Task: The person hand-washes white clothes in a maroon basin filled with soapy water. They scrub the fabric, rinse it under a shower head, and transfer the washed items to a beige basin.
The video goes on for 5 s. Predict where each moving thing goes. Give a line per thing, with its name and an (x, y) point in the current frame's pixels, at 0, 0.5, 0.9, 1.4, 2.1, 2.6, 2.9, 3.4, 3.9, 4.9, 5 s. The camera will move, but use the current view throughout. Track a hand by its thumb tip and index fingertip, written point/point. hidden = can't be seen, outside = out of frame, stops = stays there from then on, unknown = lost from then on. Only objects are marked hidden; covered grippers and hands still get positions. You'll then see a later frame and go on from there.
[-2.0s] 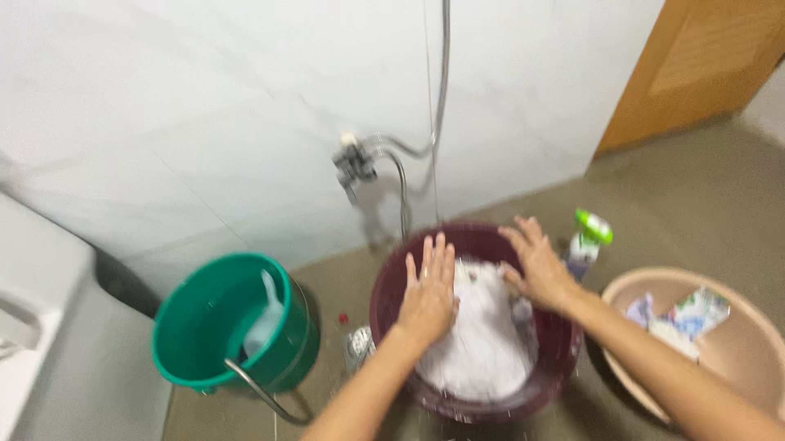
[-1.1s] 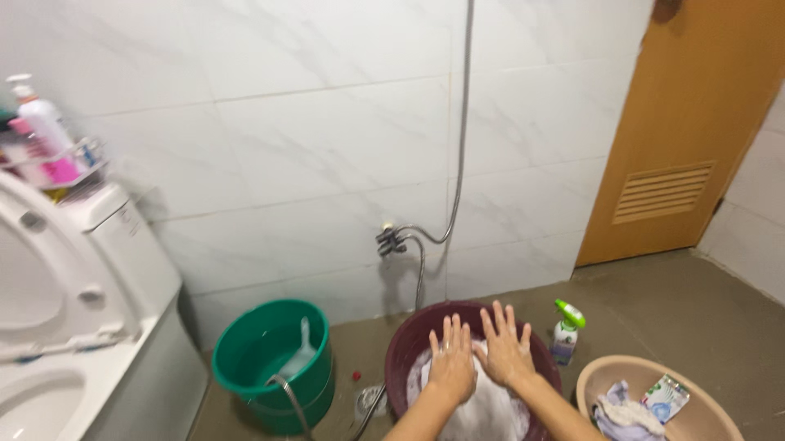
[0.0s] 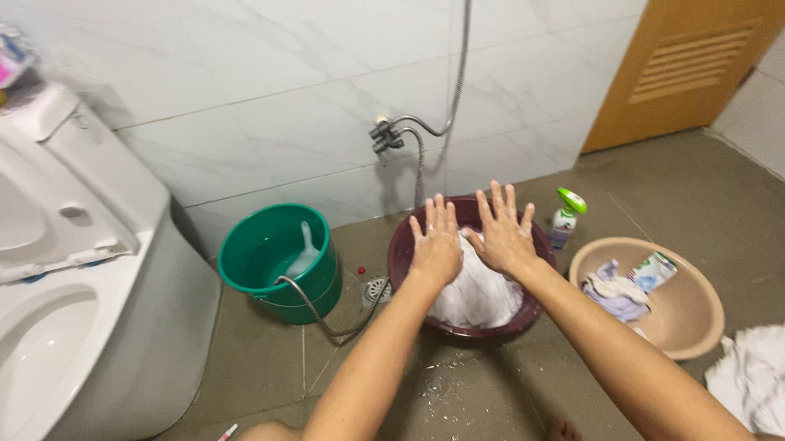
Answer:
green detergent sachet: hidden hidden hidden hidden (583, 311) (583, 311) (578, 301) (569, 283) (559, 264) (466, 252) (466, 251)
left hand: (457, 248)/(446, 204) (459, 240)/(445, 192) (451, 240)/(443, 196) (445, 248)/(437, 213) (431, 282)/(436, 258) (482, 274)/(477, 246) (539, 283)/(542, 255) (572, 300)/(577, 274) (545, 259)/(548, 264) (458, 253)/(459, 248) (458, 254)/(459, 249)
right hand: (465, 232)/(482, 193) (465, 226)/(483, 186) (461, 227)/(477, 188) (464, 231)/(473, 201) (480, 274)/(467, 261) (489, 265)/(490, 240) (569, 301)/(596, 280) (580, 336)/(586, 328) (556, 265)/(560, 265) (481, 257)/(487, 259) (481, 256)/(485, 258)

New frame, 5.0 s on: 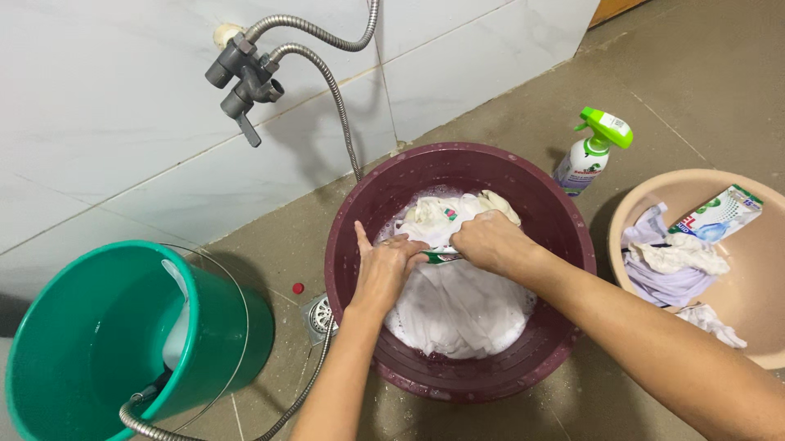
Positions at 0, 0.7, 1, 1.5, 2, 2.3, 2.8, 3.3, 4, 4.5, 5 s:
white garment: (454, 304) (454, 304) (454, 304) (454, 304) (454, 304) (454, 304) (454, 304) (454, 304) (454, 304) (437, 278) (429, 286)
green detergent sachet: (439, 255) (433, 251) (437, 248) (480, 281) (510, 287) (659, 242) (643, 283) (661, 290) stops
left hand: (426, 259)/(425, 248) (420, 255)/(427, 246) (418, 248)/(430, 243) (476, 265)/(471, 267) (477, 275)/(481, 274) (455, 272)/(461, 269) (471, 278)/(474, 247) (474, 275)/(462, 229) (418, 270)/(398, 227) (412, 263)/(406, 231) (424, 265)/(415, 257)
right hand: (465, 248)/(472, 249) (457, 247)/(458, 247) (462, 248)/(458, 246) (477, 282)/(472, 267) (522, 280)/(514, 268) (678, 245)/(680, 235) (636, 279)/(661, 253) (534, 263)/(548, 213) (453, 247)/(432, 229) (441, 250)/(429, 243) (440, 262)/(434, 248)

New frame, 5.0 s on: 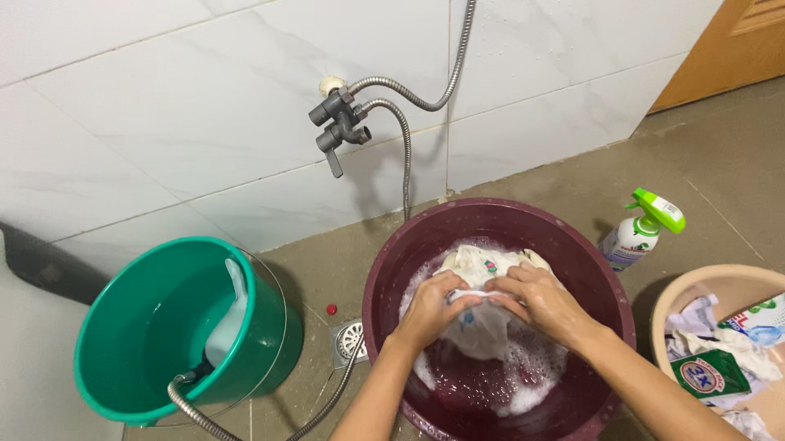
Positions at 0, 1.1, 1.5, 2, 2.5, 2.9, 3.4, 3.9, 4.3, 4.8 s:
white garment: (481, 322) (501, 311) (489, 318) (497, 321) (503, 279) (518, 258) (502, 283) (515, 302) (512, 282) (525, 308)
left hand: (478, 301)/(468, 292) (468, 290)/(462, 284) (502, 242)/(498, 244) (514, 250)/(514, 252) (463, 259)/(473, 255) (500, 221)/(499, 227) (493, 205)/(492, 223) (484, 220)/(490, 245) (452, 212)/(467, 215) (506, 243)/(501, 235)
right hand: (494, 301)/(489, 287) (521, 270)/(512, 284) (495, 273)/(487, 275) (499, 287)/(489, 279) (543, 231)/(518, 231) (498, 222)/(485, 225) (493, 245)/(477, 252) (512, 237)/(499, 255) (557, 211)/(542, 220) (488, 254)/(474, 252)

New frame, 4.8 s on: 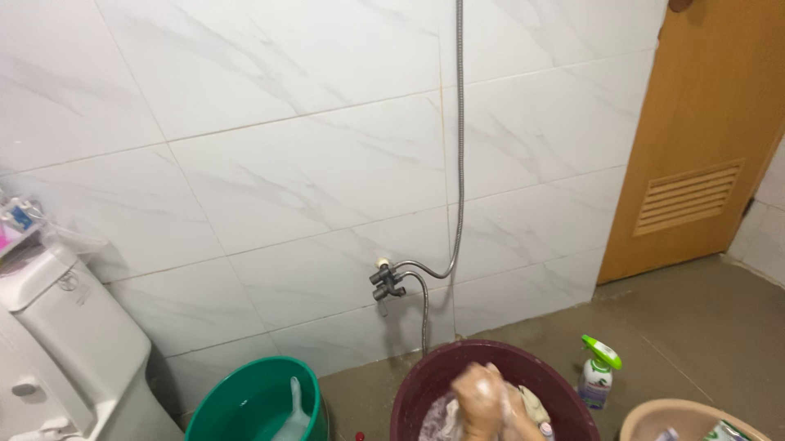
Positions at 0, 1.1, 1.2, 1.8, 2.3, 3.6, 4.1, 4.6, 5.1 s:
white garment: (491, 404) (507, 413) (511, 420) (509, 435) (511, 383) (503, 402) (486, 436) (488, 436) (479, 420)
left hand: (477, 362)/(475, 358) (465, 355)/(467, 359) (487, 365)/(492, 374) (491, 358)/(489, 367) (464, 356)/(470, 365) (501, 374)/(506, 388) (468, 354)/(471, 355) (486, 379)/(497, 375) (439, 356)/(437, 379)
right hand: (469, 372)/(461, 372) (524, 359)/(514, 368) (528, 362)/(515, 373) (503, 362)/(493, 374) (550, 352)/(533, 349) (516, 366)/(500, 377) (479, 376)/(484, 385) (490, 395)/(481, 389) (496, 373)/(497, 371)

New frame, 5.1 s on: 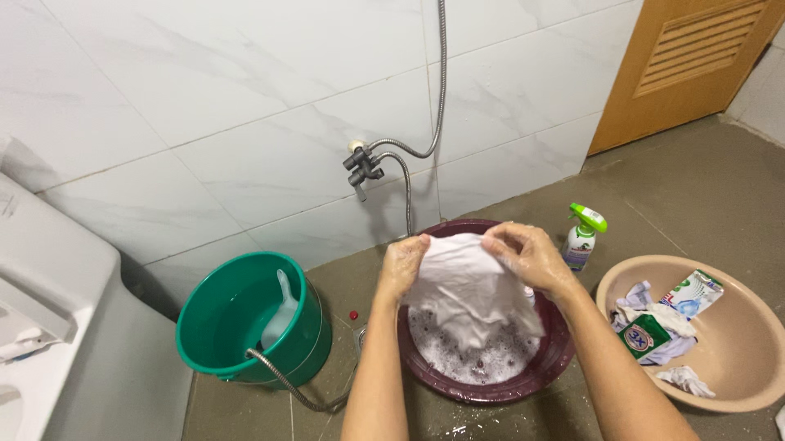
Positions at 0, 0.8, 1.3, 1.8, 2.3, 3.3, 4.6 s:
white garment: (469, 290) (469, 288) (474, 333) (484, 285) (475, 299) (464, 277) (489, 311)
left hand: (428, 236)/(427, 258) (425, 233)/(428, 258) (466, 235)/(470, 254) (487, 241)/(486, 255) (445, 275)/(428, 261) (476, 282)/(462, 253) (486, 250)/(490, 255)
right hand: (486, 246)/(488, 244) (509, 219)/(494, 226) (476, 255)/(466, 275) (483, 266)/(471, 270) (509, 219)/(500, 233) (472, 245)/(469, 258) (488, 258)/(477, 275)

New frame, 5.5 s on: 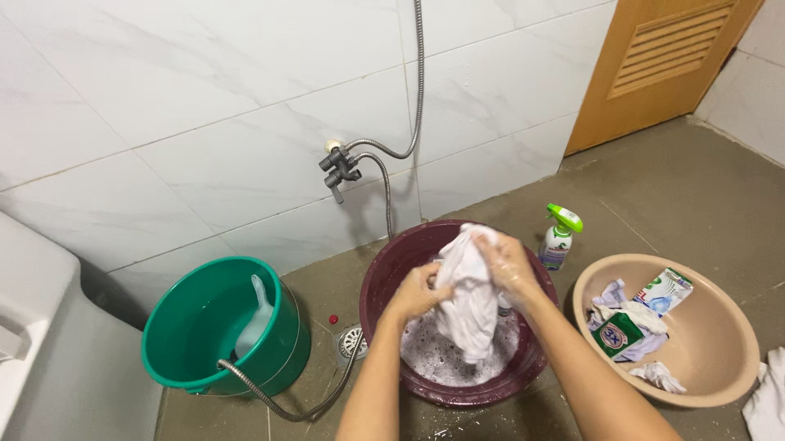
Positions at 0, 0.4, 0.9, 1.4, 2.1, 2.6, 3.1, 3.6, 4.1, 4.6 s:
white garment: (469, 288) (460, 259) (456, 316) (468, 287) (442, 274) (453, 293) (449, 296) (450, 300) (437, 298) (456, 293)
left hand: (459, 292)/(456, 278) (409, 236)/(414, 241) (468, 237)/(470, 244) (471, 237)/(468, 246) (420, 251)/(414, 241) (443, 253)/(439, 249) (441, 249)/(442, 245) (438, 250)/(437, 250) (421, 247)/(425, 254) (446, 241)/(455, 251)
right hand: (474, 237)/(467, 243) (502, 208)/(478, 220) (455, 256)/(447, 263) (465, 245)/(454, 250) (461, 259)/(460, 261) (451, 253)/(452, 236) (446, 263)/(446, 235) (444, 267)/(452, 262) (467, 235)/(467, 250) (453, 254)/(443, 263)

